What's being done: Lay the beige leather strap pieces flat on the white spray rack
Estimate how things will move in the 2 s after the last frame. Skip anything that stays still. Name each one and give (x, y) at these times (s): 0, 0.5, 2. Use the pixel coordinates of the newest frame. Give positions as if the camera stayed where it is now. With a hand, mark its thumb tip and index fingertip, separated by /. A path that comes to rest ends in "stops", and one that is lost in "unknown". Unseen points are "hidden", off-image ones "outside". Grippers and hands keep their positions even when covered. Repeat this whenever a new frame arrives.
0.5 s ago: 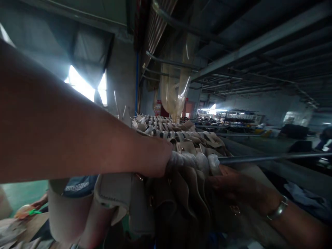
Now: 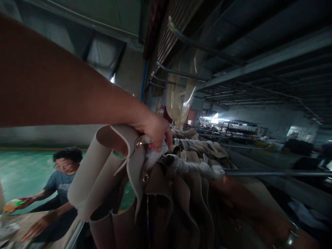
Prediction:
bunch of beige leather handbags: (114, 187) (111, 191) (84, 176)
larger bunch of beige leather handbags: (189, 207) hidden (125, 201)
left hand: (158, 151)/(169, 149) (145, 169)/(156, 162) (122, 153)/(138, 149)

